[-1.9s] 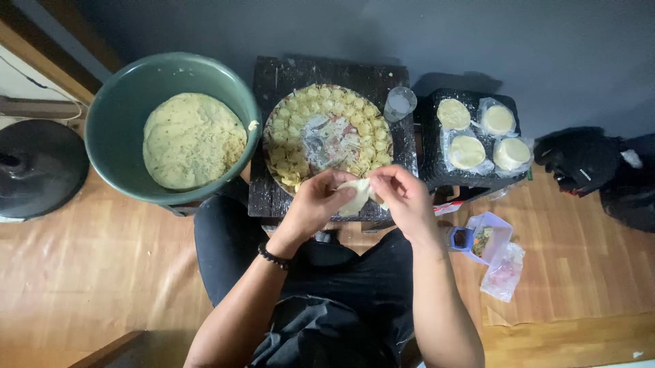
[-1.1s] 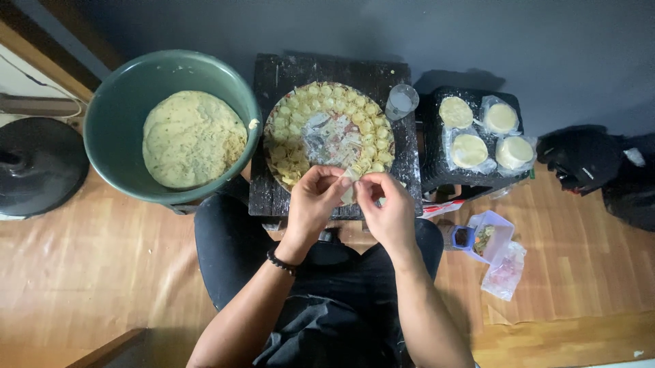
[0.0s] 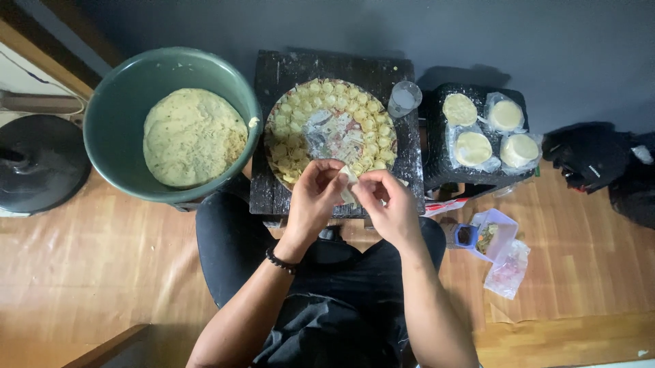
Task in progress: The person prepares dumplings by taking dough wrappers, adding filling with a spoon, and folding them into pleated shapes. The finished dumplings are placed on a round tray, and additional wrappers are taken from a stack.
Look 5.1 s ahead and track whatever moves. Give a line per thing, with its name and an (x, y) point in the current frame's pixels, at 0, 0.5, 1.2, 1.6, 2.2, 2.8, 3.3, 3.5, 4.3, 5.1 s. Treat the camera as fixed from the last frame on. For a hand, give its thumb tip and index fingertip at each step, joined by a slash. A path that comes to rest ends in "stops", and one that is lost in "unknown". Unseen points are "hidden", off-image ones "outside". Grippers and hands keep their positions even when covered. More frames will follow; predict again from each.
round dumpling wrapper: (348, 183) (346, 181) (346, 187) (347, 183) (350, 191) (351, 198) (351, 199) (351, 199) (351, 203) (350, 212)
left hand: (346, 175)/(342, 167) (343, 169)/(339, 162) (342, 173)/(341, 163) (336, 167)/(336, 157) (348, 181)/(347, 167) (350, 191)/(350, 171) (349, 198)/(355, 173) (348, 201)/(355, 173) (345, 192)/(349, 182) (349, 200)/(348, 194)
right hand: (356, 186)/(360, 182) (357, 186)/(356, 172) (364, 188)/(361, 179) (363, 192)/(365, 177) (358, 192)/(359, 186) (363, 188)/(358, 191) (361, 188)/(361, 189) (360, 188)/(359, 188) (359, 191)/(359, 185) (355, 200)/(353, 190)

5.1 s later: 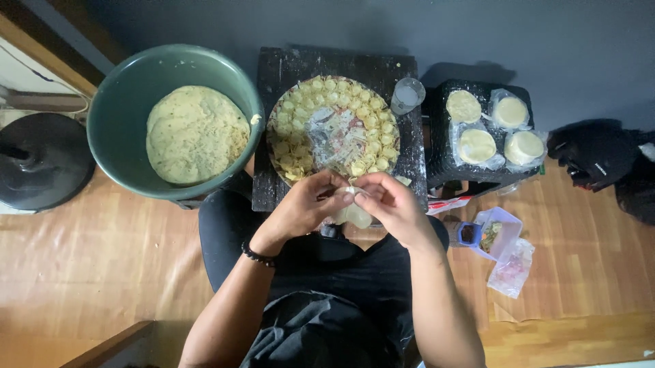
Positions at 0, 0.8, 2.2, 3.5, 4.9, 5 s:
round dumpling wrapper: (353, 210) (354, 206) (352, 207) (354, 199) (348, 198) (347, 197)
left hand: (352, 198)/(351, 192) (355, 196)/(353, 183) (353, 191)/(359, 195) (344, 182)/(345, 183) (339, 186)/(350, 167) (341, 187)/(353, 169)
right hand: (358, 198)/(356, 187) (358, 199)/(358, 197) (364, 187)/(371, 183) (368, 185)/(370, 182) (365, 183)/(368, 175) (365, 182)/(369, 173)

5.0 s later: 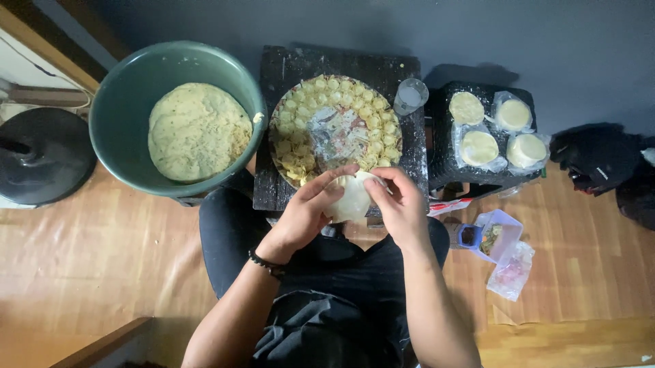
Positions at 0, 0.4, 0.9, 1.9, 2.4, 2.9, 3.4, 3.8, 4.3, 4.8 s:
round dumpling wrapper: (350, 197) (348, 195) (358, 189) (331, 185) (180, 122) (176, 130) (175, 128) (170, 126) (158, 127) (165, 126)
small lump of filling: (258, 117) (258, 117) (258, 117) (258, 117) hidden hidden hidden hidden (213, 112) (213, 108)
left hand: (344, 187)/(356, 169) (347, 186)/(352, 176) (348, 192)/(350, 171) (338, 162)/(344, 172) (152, 102)/(169, 100) (138, 103)/(159, 107) (139, 108)/(161, 105) (133, 105)/(158, 104) (120, 102)/(145, 103) (129, 106)/(151, 108)
right hand: (368, 182)/(372, 174) (361, 186)/(363, 167) (377, 181)/(388, 156) (334, 166)/(325, 132) (254, 124)/(254, 112) (231, 129)/(237, 113) (230, 113)/(227, 115) (227, 118)/(222, 116) (217, 114)/(219, 113) (218, 113)/(218, 107)

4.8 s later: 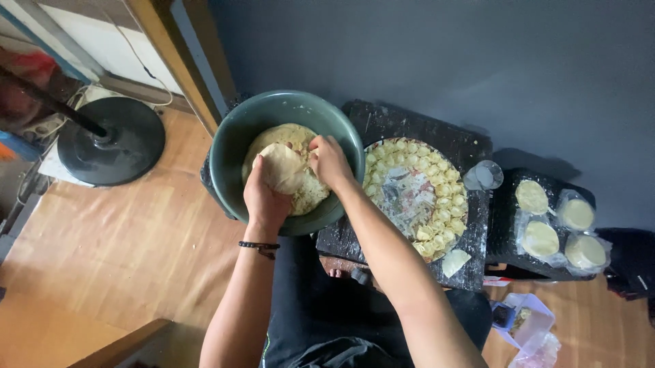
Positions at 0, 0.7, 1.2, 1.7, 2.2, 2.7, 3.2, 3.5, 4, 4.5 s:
round dumpling wrapper: (281, 168) (324, 181) (441, 226) (434, 227) (439, 223) (416, 216) (427, 198) (433, 202) (447, 209) (442, 210)
small lump of filling: (313, 153) hidden hidden (510, 266) (488, 244) (469, 225) hidden hidden hidden (494, 238)
left hand: (262, 147)/(271, 148) (305, 160)/(324, 152) (446, 218)/(445, 207) (428, 208)/(432, 206) (429, 204)/(434, 207) (407, 197)/(419, 202) (417, 181)/(425, 182) (421, 184)/(430, 183) (436, 186)/(447, 189) (431, 187)/(443, 192)
right hand: (312, 156)/(312, 150) (438, 201)/(434, 234) (483, 244)/(468, 251) (506, 228)/(496, 248) (503, 223)/(493, 229) (447, 218)/(446, 207) (470, 203)/(469, 197) (500, 191)/(490, 218) (515, 202)/(493, 227) (483, 221)/(473, 208)

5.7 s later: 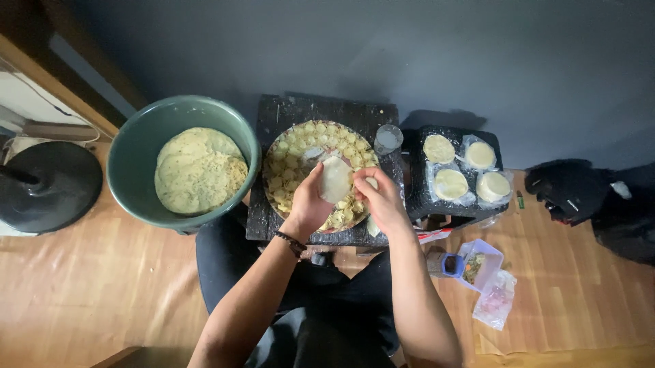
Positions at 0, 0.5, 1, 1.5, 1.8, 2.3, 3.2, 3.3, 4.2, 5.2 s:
round dumpling wrapper: (335, 180) (335, 180) (332, 183) (335, 183) (337, 186) (339, 184) (342, 193) (341, 194) (341, 203) (342, 210)
small lump of filling: (370, 184) (373, 194) (371, 183) (346, 184) hidden hidden hidden hidden hidden hidden
left hand: (325, 164)/(333, 163) (329, 162)/(335, 162) (329, 168)/(334, 169) (332, 170)/(334, 175) (345, 171)/(345, 175) (344, 169)/(345, 174) (352, 191)/(347, 186) (352, 195)/(347, 187) (344, 193)/(338, 187) (351, 203)/(350, 192)
right hand: (356, 181)/(356, 175) (365, 181)/(368, 170) (355, 184)/(359, 175) (333, 192)/(344, 178) (332, 198)/(345, 169) (350, 196)/(352, 191) (351, 191)/(355, 185) (352, 192)/(357, 187) (352, 203)/(354, 196) (353, 206)/(352, 199)

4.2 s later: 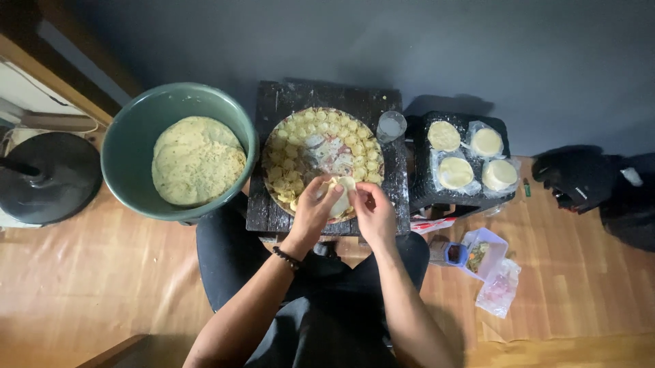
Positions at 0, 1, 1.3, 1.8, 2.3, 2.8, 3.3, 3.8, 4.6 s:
round dumpling wrapper: (341, 194) (342, 201) (340, 201) (342, 200) (344, 204) (344, 203) (348, 200) (353, 207) (350, 212)
left hand: (343, 184)/(337, 177) (350, 194)/(350, 182) (345, 196)/(344, 184) (349, 195)/(344, 181) (348, 197)/(345, 182) (357, 209)/(359, 190) (357, 215)/(358, 184) (363, 227)/(361, 187) (377, 220)/(373, 192)
right hand: (352, 194)/(355, 186) (354, 197)/(352, 190) (353, 198)/(351, 190) (349, 200)/(358, 201) (365, 207)/(359, 191) (352, 203)/(356, 198) (356, 206)/(358, 196) (365, 200)/(367, 194) (365, 210)/(363, 205)

